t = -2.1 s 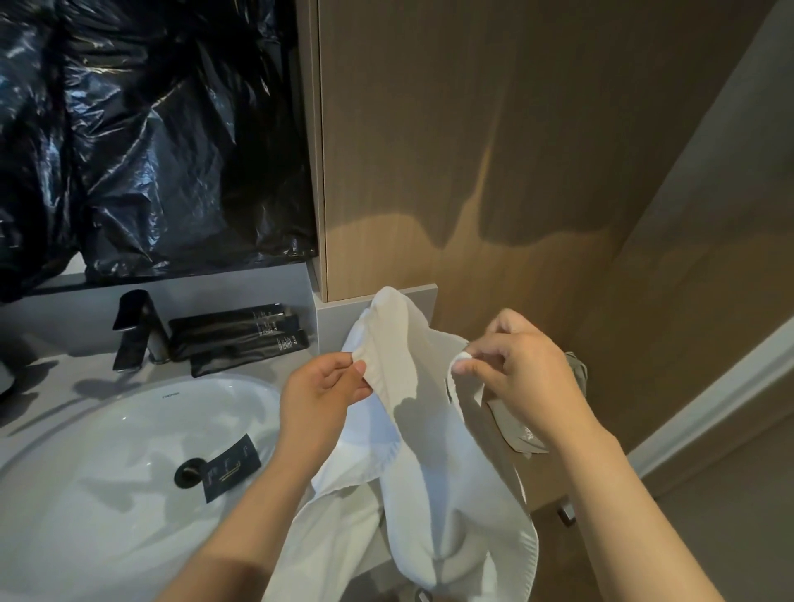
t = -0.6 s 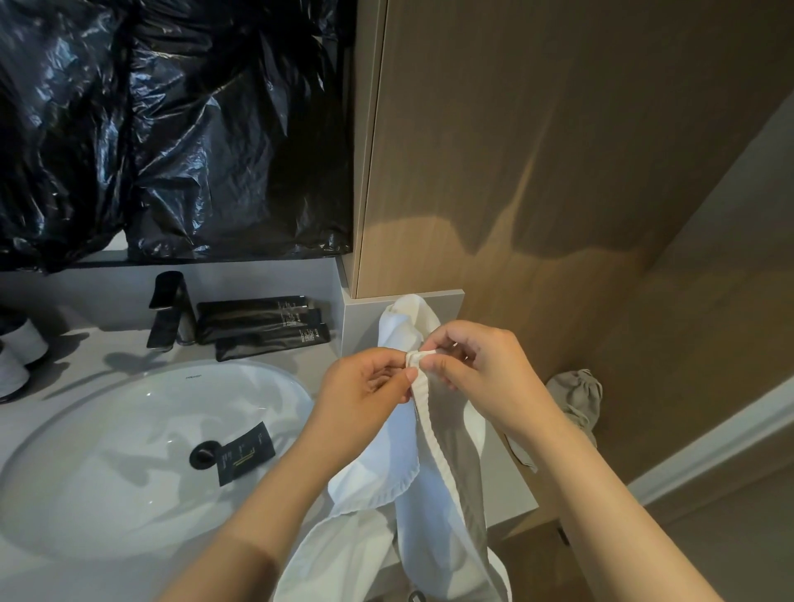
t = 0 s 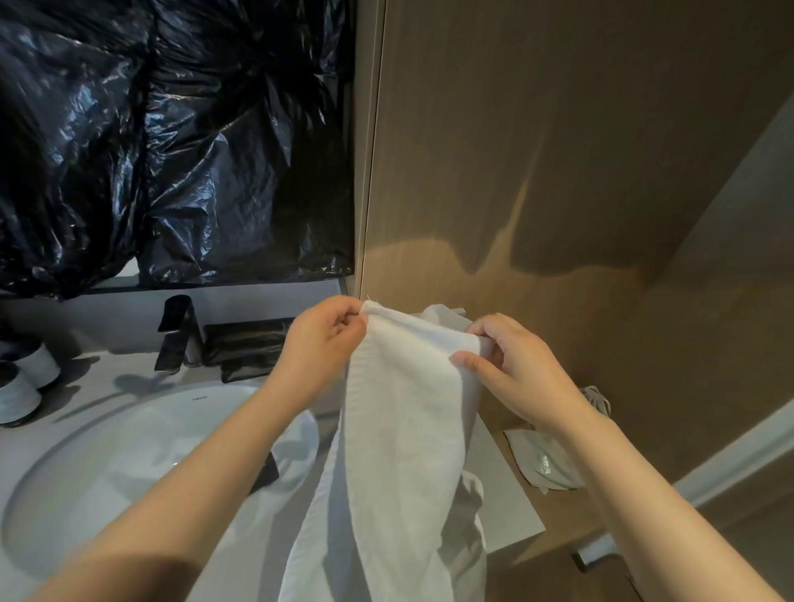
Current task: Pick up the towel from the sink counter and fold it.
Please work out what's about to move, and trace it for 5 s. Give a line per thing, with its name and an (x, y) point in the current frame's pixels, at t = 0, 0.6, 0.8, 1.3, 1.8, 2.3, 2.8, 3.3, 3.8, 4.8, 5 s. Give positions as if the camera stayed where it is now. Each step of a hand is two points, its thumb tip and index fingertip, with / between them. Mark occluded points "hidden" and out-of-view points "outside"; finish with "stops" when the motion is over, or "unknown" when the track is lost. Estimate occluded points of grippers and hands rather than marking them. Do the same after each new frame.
white towel: (399, 453) (393, 442) (398, 444) (387, 428) (418, 396) (493, 249) (495, 289) (458, 339) (464, 399) (446, 428) (447, 431)
left hand: (361, 315)/(374, 314) (334, 299)/(347, 309) (354, 298)/(367, 307) (329, 249)/(332, 256) (333, 205)/(331, 208) (347, 36)/(348, 60) (380, 41)/(384, 59) (451, 148)/(448, 169) (487, 291)/(485, 305) (449, 377)/(450, 363) (454, 382)/(463, 374)
right hand: (454, 353)/(463, 348) (486, 354)/(490, 362) (499, 359)/(503, 367) (523, 375)/(565, 397) (590, 301)/(607, 321) (715, 105)/(728, 136) (708, 141)/(721, 160) (622, 253)/(627, 253) (516, 330)/(513, 301) (505, 346)/(492, 349) (497, 344)/(482, 349)

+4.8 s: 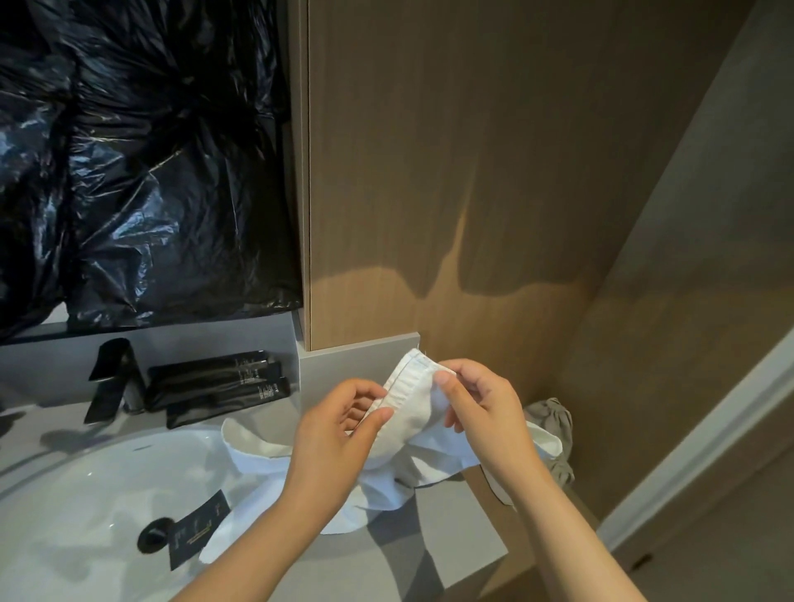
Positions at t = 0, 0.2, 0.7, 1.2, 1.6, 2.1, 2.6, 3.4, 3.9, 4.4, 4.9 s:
white towel: (385, 462) (386, 465) (382, 479) (394, 453) (425, 463) (455, 443) (423, 417) (379, 424) (382, 432) (372, 464) (364, 467)
left hand: (388, 408)/(386, 395) (394, 413)/(399, 405) (406, 430)/(397, 432) (373, 398)/(367, 417) (367, 397)/(361, 411) (346, 406)/(336, 428) (321, 340)/(323, 357) (325, 325)/(331, 341) (325, 325)/(330, 339) (391, 357)/(383, 372) (368, 404)/(359, 372)
right hand: (440, 373)/(428, 377) (431, 372)/(418, 378) (438, 367)/(426, 348) (452, 347)/(447, 347) (482, 291)/(474, 295) (521, 248)/(512, 250) (585, 257)/(576, 260) (575, 333)/(571, 331) (577, 341)/(568, 351) (445, 378)/(440, 345) (433, 370)/(441, 384)

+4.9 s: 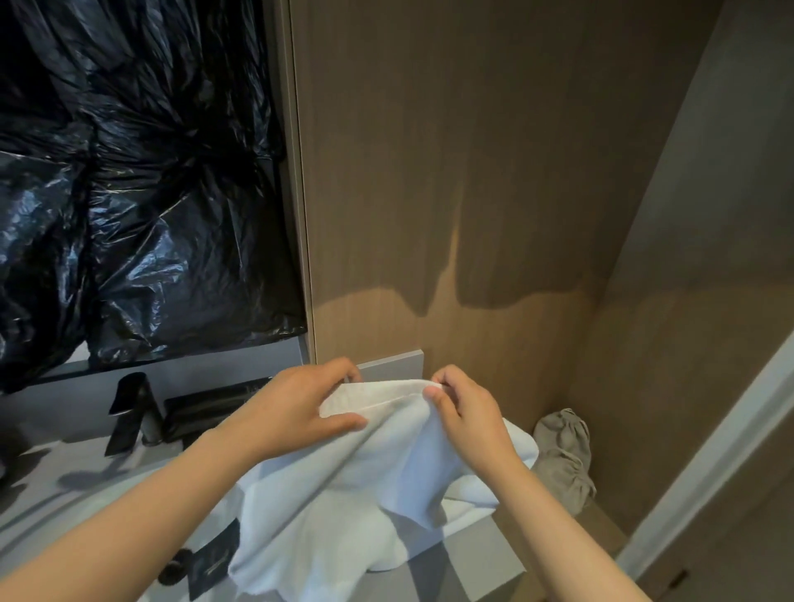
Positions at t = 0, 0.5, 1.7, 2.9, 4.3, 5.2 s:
white towel: (366, 484) (406, 471) (422, 437) (396, 501) (428, 456) (433, 467)
left hand: (367, 422)/(357, 392) (335, 431)/(309, 432) (365, 293)/(371, 301) (362, 419)/(353, 415) (355, 433)/(347, 436) (297, 465)/(301, 467)
right hand: (430, 386)/(438, 399) (446, 358)/(453, 368) (510, 334)/(513, 344) (420, 384)/(429, 408) (485, 274)/(475, 294) (490, 288)/(481, 305)

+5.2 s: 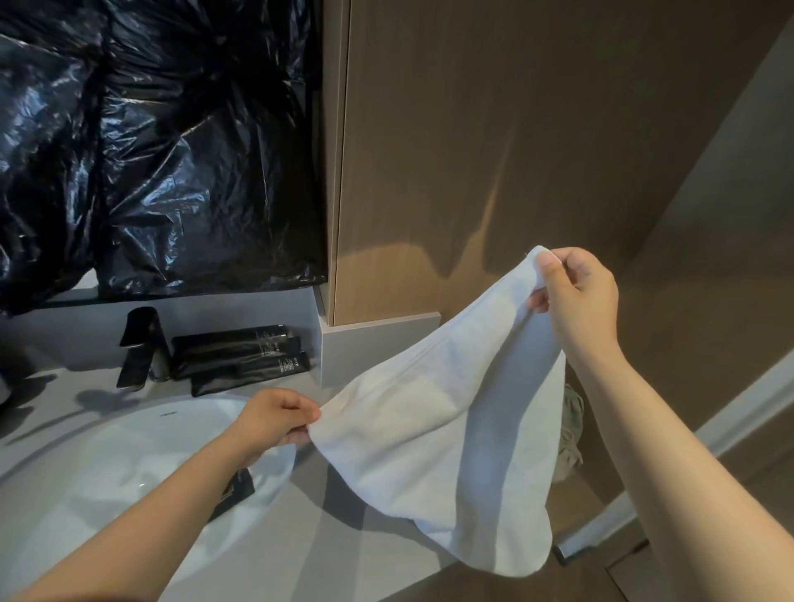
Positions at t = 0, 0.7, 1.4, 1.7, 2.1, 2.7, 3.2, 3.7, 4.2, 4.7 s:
white towel: (462, 428) (482, 409) (528, 312) (522, 284) (524, 274) (493, 304) (500, 289) (468, 389) (465, 401) (458, 418)
left hand: (317, 414)/(320, 415) (337, 398)/(326, 400) (382, 139)/(365, 145) (375, 73)/(370, 63) (361, 19)/(351, 22) (347, 115)/(338, 121) (356, 91)/(352, 96) (353, 246)/(348, 252) (364, 265)/(359, 275) (427, 309)/(430, 315)
right hand: (548, 251)/(534, 268) (574, 240)/(558, 256) outside/(757, 139) outside/(792, 127) outside (725, 181)/(700, 209) (766, 170)/(737, 197) (630, 286)/(619, 307) (589, 303)/(583, 333) (510, 319)/(507, 346)

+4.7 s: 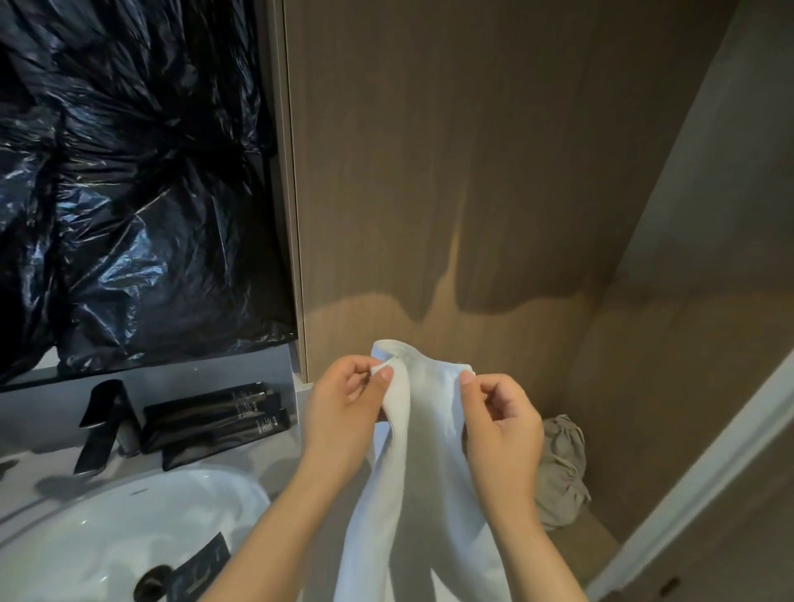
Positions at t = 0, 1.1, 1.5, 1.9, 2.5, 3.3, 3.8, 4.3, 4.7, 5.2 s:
white towel: (419, 490) (395, 536) (375, 548) (364, 548) (369, 548) (373, 539) (373, 490) (385, 454) (400, 436) (417, 435)
left hand: (383, 371)/(386, 378) (379, 424)/(385, 421) (378, 426)/(391, 412) (371, 412)/(383, 402) (385, 412)/(397, 401) (378, 449)/(374, 398) (334, 376)/(330, 328) (323, 312)/(319, 268) (325, 295)/(321, 248) (345, 277)/(341, 232)
right hand: (467, 376)/(466, 405) (405, 438)/(411, 403) (400, 439)/(412, 418) (397, 433)/(417, 428) (397, 434)/(413, 423) (408, 420)/(418, 420) (461, 407)/(494, 421) (462, 348)/(508, 363) (484, 307)/(514, 310) (523, 300)/(552, 316)

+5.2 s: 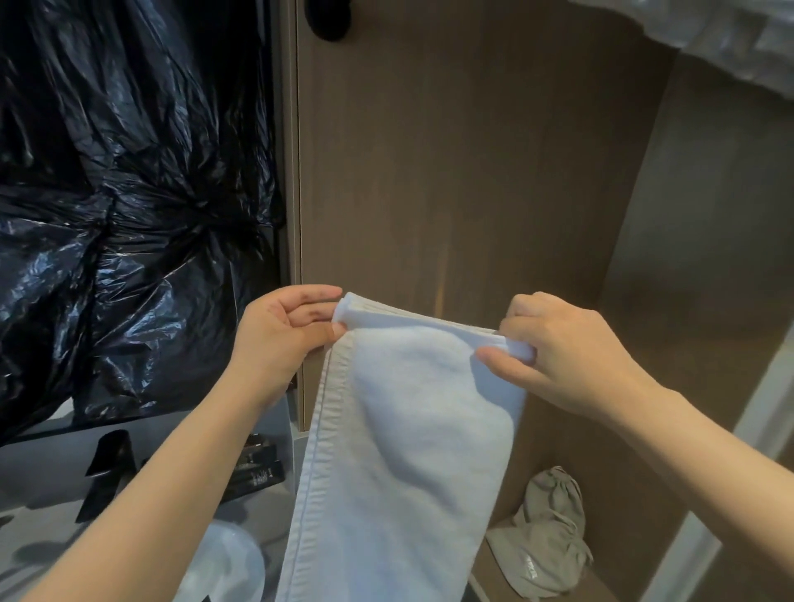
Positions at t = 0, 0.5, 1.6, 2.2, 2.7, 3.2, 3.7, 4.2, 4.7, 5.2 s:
white towel: (399, 459) (425, 431) (403, 468) outside outside outside outside outside outside outside
left hand: (342, 329)/(339, 293) (362, 301)/(359, 261) (347, 429)/(337, 452) (338, 515)/(326, 539) (387, 555)/(378, 567) (422, 565)/(420, 554) outside/(419, 583) outside/(376, 600) outside outside
right hand: (479, 345)/(508, 358) (502, 315)/(508, 304) (413, 314)/(440, 340) (460, 456)/(482, 500) (499, 530)/(518, 571) (530, 555)/(550, 592) (484, 585)/(495, 559) outside/(473, 573) outside/(353, 592) outside/(323, 593)

